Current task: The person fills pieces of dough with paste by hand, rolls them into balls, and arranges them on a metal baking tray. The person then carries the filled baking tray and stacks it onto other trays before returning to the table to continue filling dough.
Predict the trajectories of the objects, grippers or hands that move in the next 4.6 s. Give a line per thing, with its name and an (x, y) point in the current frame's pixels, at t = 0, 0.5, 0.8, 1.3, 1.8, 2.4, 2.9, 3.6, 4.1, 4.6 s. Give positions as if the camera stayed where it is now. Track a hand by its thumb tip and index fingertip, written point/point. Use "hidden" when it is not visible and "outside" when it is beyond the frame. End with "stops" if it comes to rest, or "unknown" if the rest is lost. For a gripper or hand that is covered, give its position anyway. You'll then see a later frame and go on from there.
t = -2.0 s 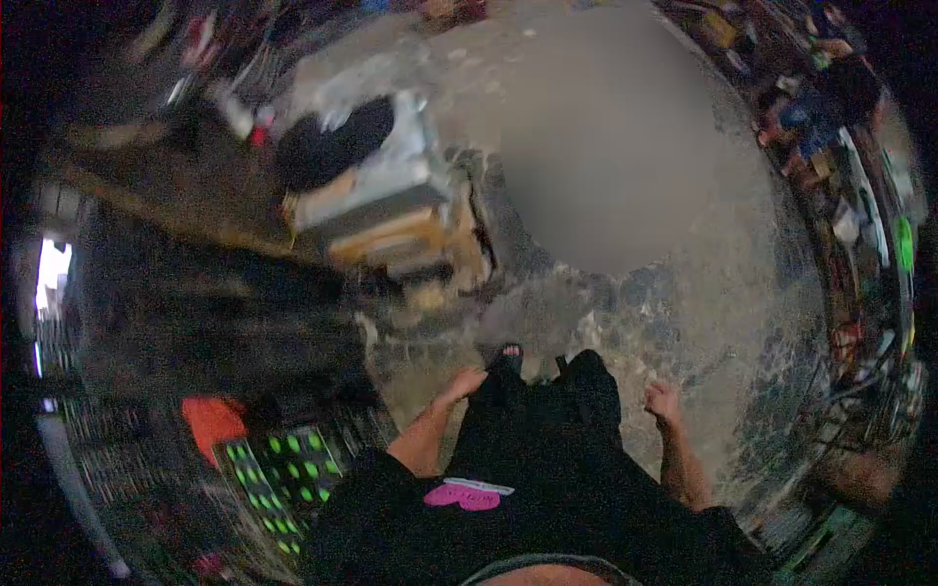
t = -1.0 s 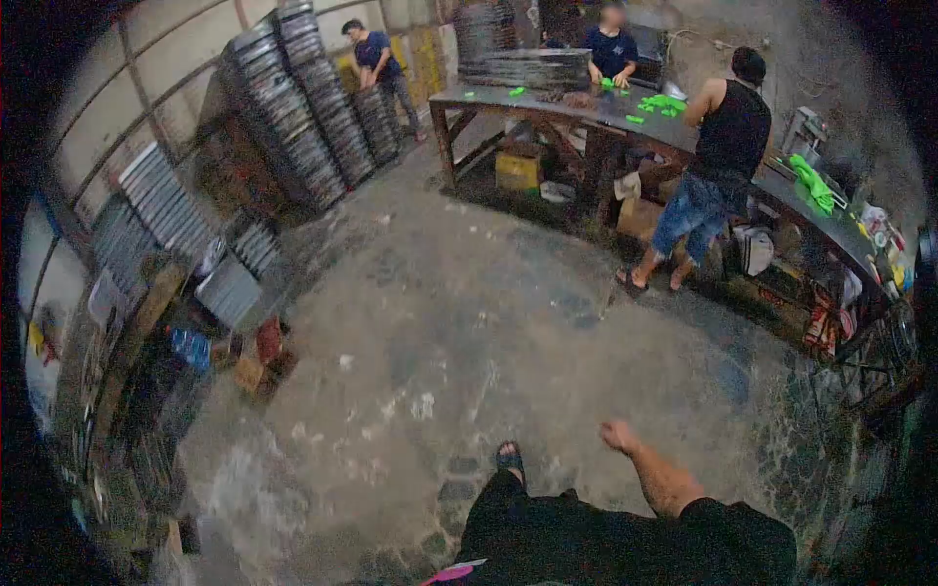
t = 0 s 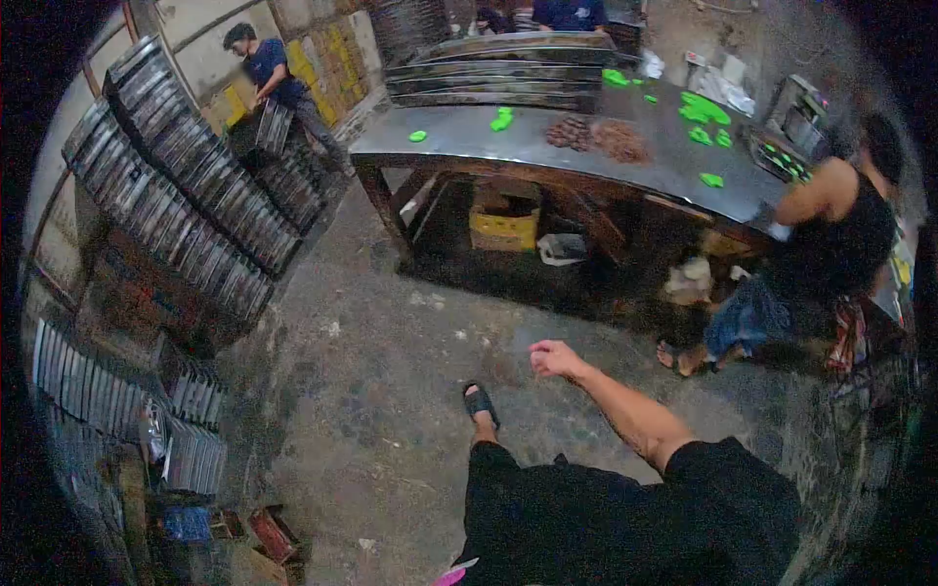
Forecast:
round green dough ball: (418, 135) (418, 135) (418, 135) (462, 136) (596, 36) (607, 70) stops
green dough piece: (504, 111) (504, 111) (504, 111) (504, 111) (512, 114) (495, 84) (452, 83) (489, 112) (465, 100) (434, 81)
small brown paste ball: hidden hidden hidden hidden hidden hidden hidden (591, 133) (472, 110) hidden
left hand: (448, 527)/(448, 531) (372, 200)/(372, 201) (412, 137)/(409, 141) (450, 104)/(453, 106) (509, 118)/(505, 118) (494, 90)/(497, 89) (448, 82)/(451, 89) (491, 114)/(495, 120) (467, 106)/(474, 110) (433, 96)/(441, 92)
right hand: (534, 353)/(532, 356) (496, 277)/(498, 279) (456, 165)/(458, 169) (456, 120)/(456, 124) (589, 35)/(592, 33) (498, 86)/(502, 90) (466, 77)/(462, 89) (586, 133)/(597, 129) (482, 102)/(486, 100) (440, 93)/(440, 87)

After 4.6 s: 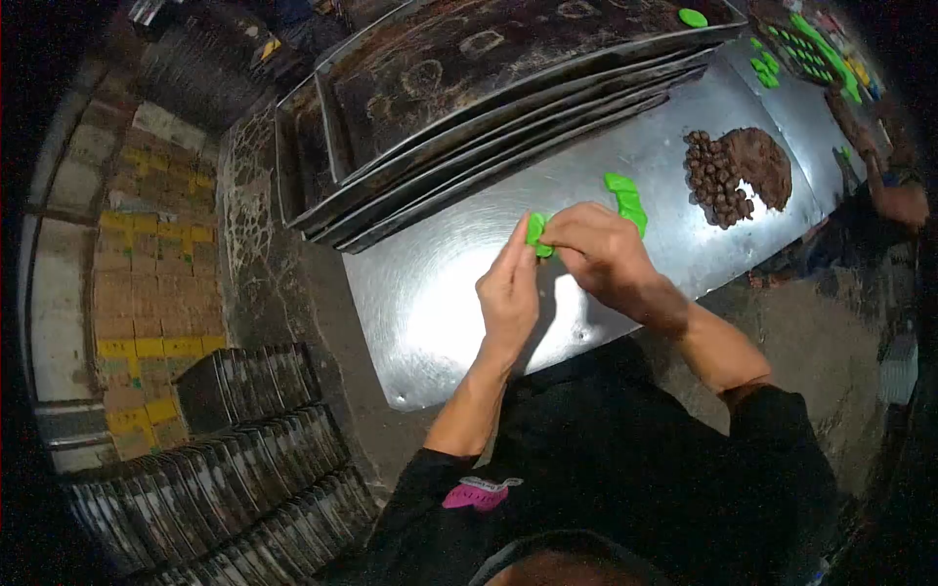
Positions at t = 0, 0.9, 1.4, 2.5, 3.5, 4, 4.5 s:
green dough piece: (539, 234) (529, 223) hidden (671, 147) (661, 23) stops
green dough piece: (619, 185) (619, 185) (619, 185) (551, 166) (559, 224) (584, 216) (615, 181)
left hand: (526, 251)/(524, 218) (505, 200)/(545, 214) (454, 329)/(460, 322) (556, 165)/(549, 167) (519, 199)/(539, 217) (588, 213)/(586, 210) (604, 174)/(610, 174)
right hand: (561, 248)/(552, 233) (549, 243)/(530, 225) (588, 299)/(589, 295) (682, 141)/(680, 130) (566, 168)/(570, 204) (695, 156)/(698, 156) (639, 176)/(633, 168)

